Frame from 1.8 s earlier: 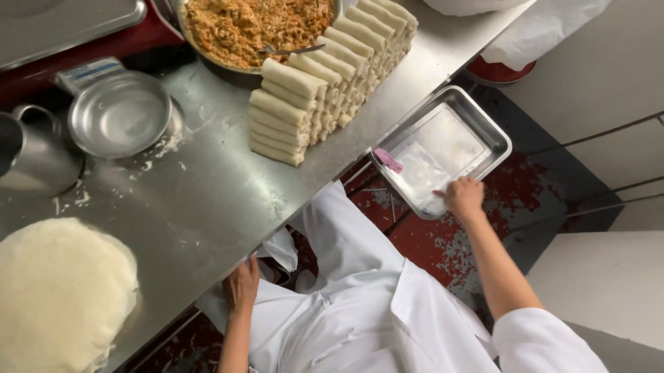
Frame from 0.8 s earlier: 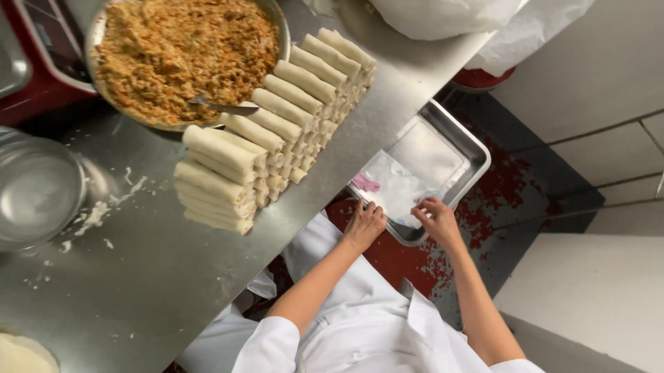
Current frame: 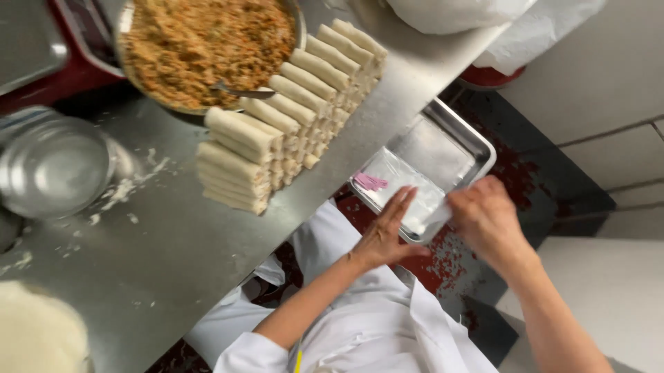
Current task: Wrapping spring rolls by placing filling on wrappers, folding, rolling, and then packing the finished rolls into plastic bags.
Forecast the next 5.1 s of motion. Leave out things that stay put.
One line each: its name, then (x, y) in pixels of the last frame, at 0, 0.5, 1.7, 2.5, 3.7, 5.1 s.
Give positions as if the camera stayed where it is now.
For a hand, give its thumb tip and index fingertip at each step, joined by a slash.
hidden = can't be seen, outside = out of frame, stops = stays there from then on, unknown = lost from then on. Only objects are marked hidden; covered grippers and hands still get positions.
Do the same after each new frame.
clear plastic bag: (427, 212) (206, 300) (194, 338) outside outside outside
bunch of four spring rolls: hidden hidden hidden hidden (191, 182) (183, 222)
left hand: (427, 253)/(414, 191) (181, 335)/(188, 314) (184, 326)/(177, 310) outside/(45, 350) (185, 197)/(151, 172) (178, 225)/(174, 205)
right hand: (454, 213)/(458, 214) (234, 230)/(272, 254) (264, 313)/(225, 319) (145, 372)/(125, 287) (208, 189)/(205, 163) (196, 199)/(198, 182)

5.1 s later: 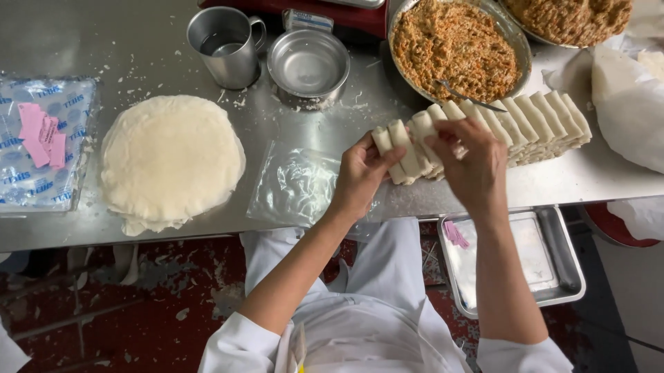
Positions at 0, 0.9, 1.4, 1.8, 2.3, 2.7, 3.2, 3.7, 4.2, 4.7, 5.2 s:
clear plastic bag: (301, 186) (301, 186) (301, 186) (301, 186) (301, 186) (301, 186) (301, 186) (309, 189) (313, 184) (359, 173) (354, 184)
bunch of four spring rolls: (399, 148) (371, 204) (355, 203) (383, 171) (391, 172) (353, 207) (365, 243) (429, 214) (390, 226) (370, 199) (343, 165)
left hand: (407, 146)/(400, 133) (375, 204)/(374, 173) (364, 199)/(352, 152) (395, 155)/(398, 140) (427, 184)/(422, 146) (355, 189)/(370, 178) (359, 218)/(365, 213) (360, 194)/(359, 200) (379, 223)/(371, 203) (395, 250)/(406, 237) (402, 255)/(411, 251)
right hand: (422, 139)/(433, 129) (390, 212)/(394, 179) (366, 228)/(375, 191) (439, 128)/(452, 120) (414, 185)/(424, 159) (397, 217)/(408, 175) (368, 272)/(374, 220) (426, 239)/(446, 201) (383, 260)/(395, 216) (392, 226)/(394, 200) (359, 190)/(359, 155)

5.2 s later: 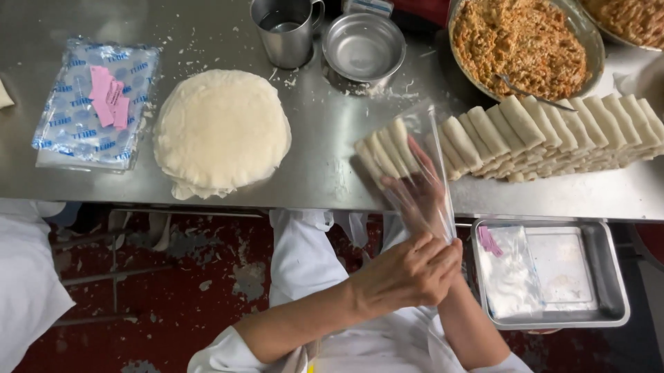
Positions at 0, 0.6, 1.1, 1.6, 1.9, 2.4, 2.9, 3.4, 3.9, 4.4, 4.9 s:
clear plastic bag: (407, 171) (407, 178) (422, 184) (403, 177) (403, 177) (403, 177) (403, 177) (395, 181) (400, 177) (396, 173) (372, 177)
bunch of four spring rolls: (388, 153) (374, 175) (383, 177) (363, 173) (363, 173) (363, 173) (363, 173) (363, 173) (363, 173) (371, 175) (339, 179)
pair of spring rolls: hidden hidden hidden (455, 143) (490, 157) (448, 158) (503, 196) (507, 266) (458, 223) (421, 165) (382, 160)
left hand: (445, 250)/(455, 247) (355, 179)/(365, 147) (398, 178)/(413, 135) (451, 155)/(453, 129) (496, 171)/(510, 122) (450, 149)/(439, 133) (451, 183)/(473, 168) (435, 212)/(436, 209) (462, 207)/(454, 208) (362, 203)/(376, 151) (415, 157)/(420, 146)
right hand: (407, 179)/(411, 144) (393, 194)/(385, 148) (485, 226)/(466, 219) (462, 151)/(476, 146) (490, 164)/(506, 150) (443, 188)/(490, 132) (513, 214)/(516, 188) (520, 284)/(519, 260) (456, 232)/(461, 212) (434, 179)/(439, 158) (401, 161)/(408, 147)

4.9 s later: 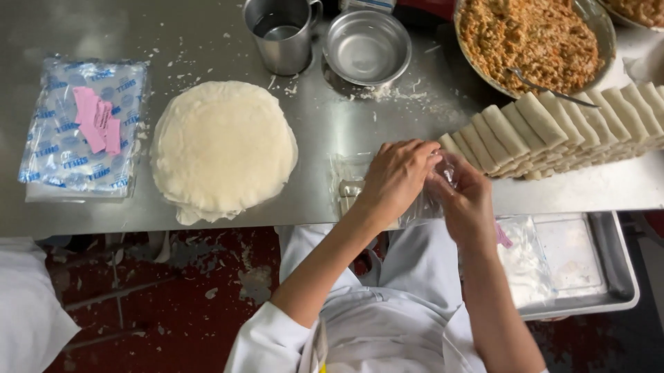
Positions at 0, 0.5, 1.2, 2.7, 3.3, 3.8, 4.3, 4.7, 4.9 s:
clear plastic bag: (389, 189) (391, 184) (386, 181) (404, 184) (398, 191) stops
bunch of four spring rolls: (355, 197) (355, 197) (355, 197) (373, 192) (351, 193) stops
pair of spring rolls: (399, 171) (378, 160) (361, 158) stops
bunch of three spring rolls: hidden hidden hidden hidden (502, 126) (522, 144) (471, 180) (457, 187) (422, 159)
left hand: (433, 165)/(438, 153) (442, 150)/(443, 155) (447, 148)/(442, 157) (378, 198)/(380, 151) (485, 139)/(482, 119) (527, 151)/(531, 115) (483, 188)/(473, 155) (476, 181)/(467, 157) (439, 151)/(431, 130)
right hand: (421, 172)/(427, 156) (416, 176)/(421, 189) (424, 175)/(415, 179) (433, 197)/(425, 159) (498, 138)/(518, 137) (510, 164)/(532, 141) (471, 204)/(495, 170) (544, 158)/(546, 137) (494, 159)/(493, 154)

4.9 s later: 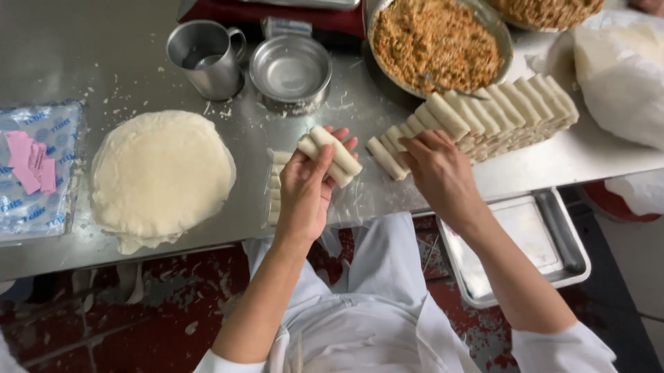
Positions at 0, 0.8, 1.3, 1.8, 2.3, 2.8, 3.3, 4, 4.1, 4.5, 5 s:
bunch of three spring rolls: (329, 155) (352, 180) (368, 185) (357, 200) (354, 174) (334, 182) (459, 206) (440, 206) stops
left hand: (337, 146)/(337, 129) (355, 173)/(352, 162) (376, 193)/(368, 146) (358, 200)/(355, 161) (359, 171)/(350, 134) (324, 175)/(312, 162) (365, 199)/(390, 200) (377, 215)/(385, 214) (378, 207)/(390, 210) (376, 179)/(377, 182) (366, 196)/(374, 203)
right hand: (405, 150)/(404, 145) (371, 158)/(377, 150) (379, 193)/(386, 175) (373, 207)/(376, 173) (361, 176)/(363, 152) (349, 193)/(349, 157) (476, 226)/(475, 198) (451, 223)/(463, 199) (454, 223)/(466, 197) (456, 221)/(470, 200) (452, 220)/(463, 199)

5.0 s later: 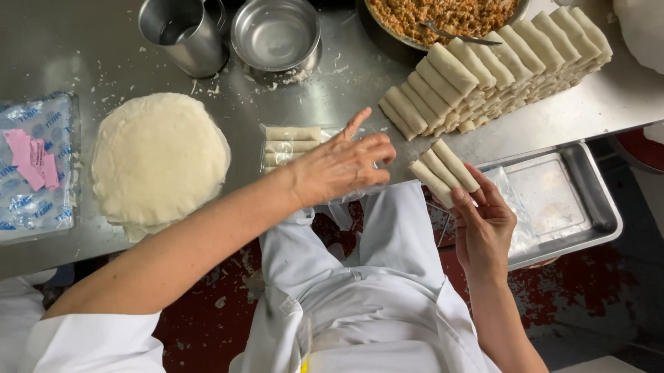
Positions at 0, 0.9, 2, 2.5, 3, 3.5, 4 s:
clear plastic bag: (324, 164) (331, 169) (318, 168) (319, 163) (318, 171) (304, 164) (310, 168)
bunch of four spring rolls: (282, 166) (282, 166) (293, 180) (290, 172) (292, 187) (272, 187) (278, 187)
pair of spring rolls: (293, 140) (293, 140) (293, 140) (293, 140) (290, 149) (270, 149) (270, 149)
bunch of three spring rolls: (444, 173) (403, 175) (337, 184) (332, 181) (327, 178) stops
left hand: (363, 170)/(371, 177) (385, 170)/(383, 172) (317, 199)/(295, 154) (322, 193)/(311, 157) (294, 138)/(281, 140) (348, 204)/(330, 152) (392, 122)/(382, 101)
right hand: (457, 189)/(470, 165) (411, 180)/(405, 156) (357, 187)/(340, 157) (348, 177)/(325, 155) (365, 162)/(355, 152) (357, 161)/(356, 154) (397, 119)/(402, 118)

